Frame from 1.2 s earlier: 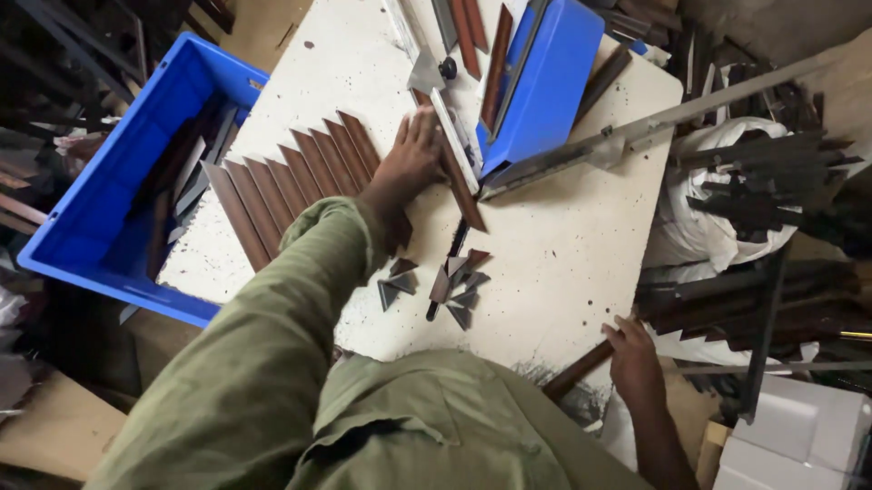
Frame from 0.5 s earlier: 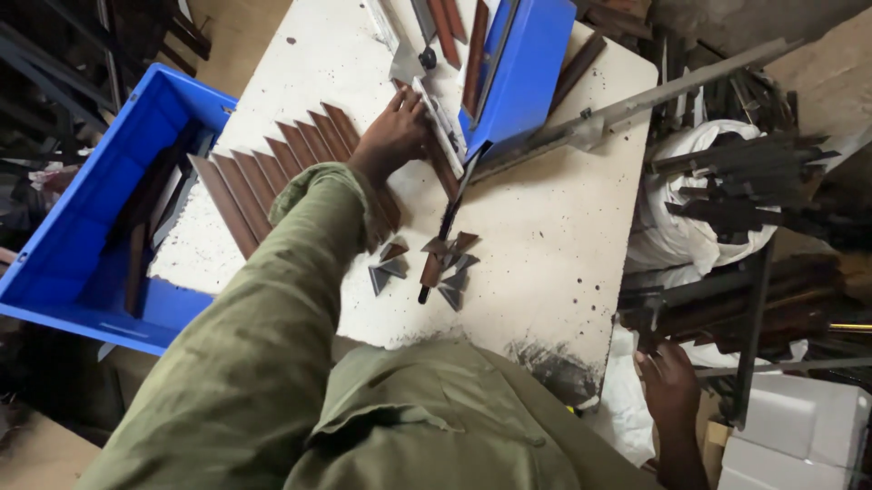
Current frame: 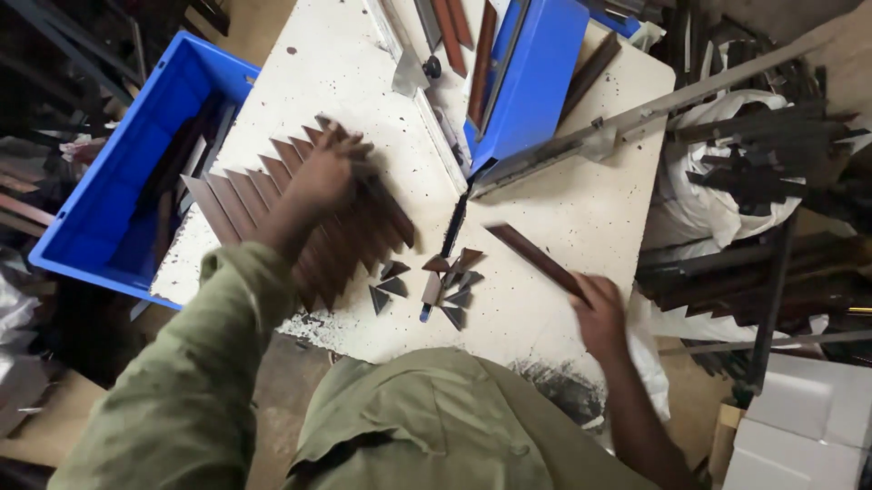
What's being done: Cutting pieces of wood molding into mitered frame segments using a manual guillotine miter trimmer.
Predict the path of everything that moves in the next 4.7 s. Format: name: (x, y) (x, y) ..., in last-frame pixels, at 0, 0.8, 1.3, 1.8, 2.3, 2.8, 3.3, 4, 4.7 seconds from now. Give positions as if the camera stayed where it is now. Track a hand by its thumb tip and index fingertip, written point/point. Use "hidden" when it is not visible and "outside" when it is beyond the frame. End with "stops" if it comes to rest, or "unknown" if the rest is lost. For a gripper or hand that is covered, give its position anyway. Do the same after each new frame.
brown molding strip: (368, 184) (332, 170) (332, 170) (332, 170) hidden hidden hidden hidden hidden
brown molding strip: (541, 261) (429, 162) (433, 161) (426, 138) (434, 152) (352, 175) hidden hidden hidden
bunch of mitered brown molding segments: (300, 220) (300, 220) (300, 220) (300, 220) (300, 220) (262, 239) (251, 211) (30, 220) (82, 217)
pile of triangular molding offcuts: (436, 284) (436, 284) (436, 284) (436, 284) (436, 284) (436, 284) (436, 284) (436, 284) (461, 238)
left hand: (360, 187)/(383, 178) (412, 176)/(427, 143) (425, 174)/(423, 133) (423, 138)/(419, 111) (414, 149)/(416, 138) (314, 219)/(339, 191) (279, 210)/(229, 193) (146, 447)/(133, 424) (205, 342)/(207, 319)
right hand: (569, 296)/(575, 272) (580, 313)/(589, 294) (596, 301)/(606, 280) (637, 313)/(649, 293) (617, 317)/(628, 295) (509, 270)/(504, 251) (290, 218)/(302, 211) (127, 155)/(133, 150) (359, 272)/(360, 235)

